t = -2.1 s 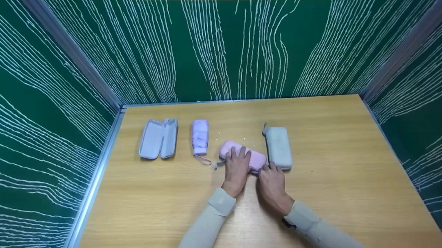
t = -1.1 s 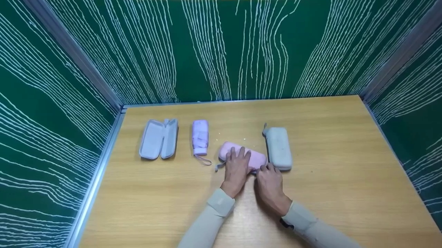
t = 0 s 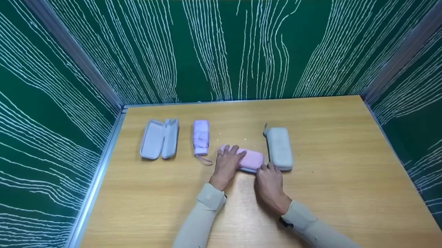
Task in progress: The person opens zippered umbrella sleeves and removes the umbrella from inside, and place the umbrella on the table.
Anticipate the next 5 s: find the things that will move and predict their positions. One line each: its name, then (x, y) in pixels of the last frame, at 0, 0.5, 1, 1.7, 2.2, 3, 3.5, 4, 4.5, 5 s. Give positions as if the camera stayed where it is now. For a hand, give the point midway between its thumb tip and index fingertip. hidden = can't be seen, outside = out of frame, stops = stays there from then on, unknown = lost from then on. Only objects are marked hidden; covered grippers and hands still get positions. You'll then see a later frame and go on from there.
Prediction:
right hand: (270, 173) (267, 172) (264, 171) (260, 171) (256, 170) (250, 169) (247, 168) (247, 167) stops

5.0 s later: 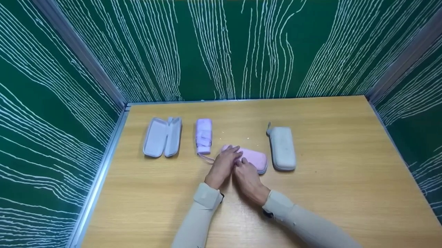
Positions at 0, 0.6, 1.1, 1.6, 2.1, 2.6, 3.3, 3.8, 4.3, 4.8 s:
right hand: (246, 166) (250, 167) (258, 162) (257, 161) (257, 159) (256, 159) (255, 162) stops

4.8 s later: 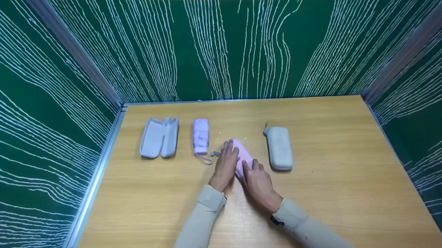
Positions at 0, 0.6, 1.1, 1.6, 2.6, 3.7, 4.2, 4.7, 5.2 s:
left hand: (247, 152) (249, 154) (249, 155) (251, 153) (251, 154) (256, 160) (253, 157) (246, 156) (239, 154)
right hand: (253, 165) (252, 167) (250, 168) (249, 169) (248, 168) (263, 167) stops

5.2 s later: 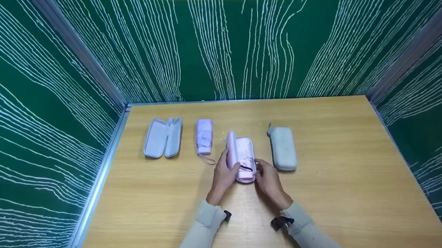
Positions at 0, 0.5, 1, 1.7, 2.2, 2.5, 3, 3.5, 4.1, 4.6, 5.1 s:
pink zippered umbrella case: (240, 158) (238, 158) (237, 159) (238, 159) (237, 158) (238, 158) (237, 158) (238, 158) (235, 152) (232, 145) (231, 140)
pink folded umbrella: (244, 159) (244, 159) (243, 158) (243, 157) (244, 157) (244, 156) (245, 154) (248, 152) (255, 142) (258, 139) (257, 137)
left hand: (242, 154) (239, 155) (237, 156) (238, 156) (239, 156) (239, 156) (238, 155) (236, 153) (231, 148) (228, 141) (228, 136)
right hand: (266, 164) (252, 162) (249, 164) (248, 156) (249, 156) (250, 159) (253, 156) (259, 154) (266, 144) (269, 141) (265, 139)

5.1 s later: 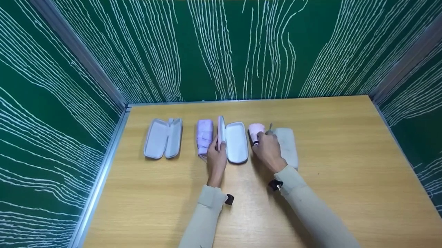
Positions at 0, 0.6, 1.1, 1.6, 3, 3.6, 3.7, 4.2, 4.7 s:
pink zippered umbrella case: (232, 141) (232, 135) (234, 131) (234, 128) (232, 124) (227, 125) (228, 125) stops
pink folded umbrella: (258, 138) (258, 134) (258, 130) (259, 126) (258, 122) stops
left hand: (229, 137) (229, 132) (228, 130) (228, 127) (228, 126) (228, 131) (229, 132) (230, 133) (234, 134)
right hand: (266, 140) (266, 137) (267, 133) (268, 128) (264, 122) (277, 130) (278, 131) (286, 137) (287, 138)

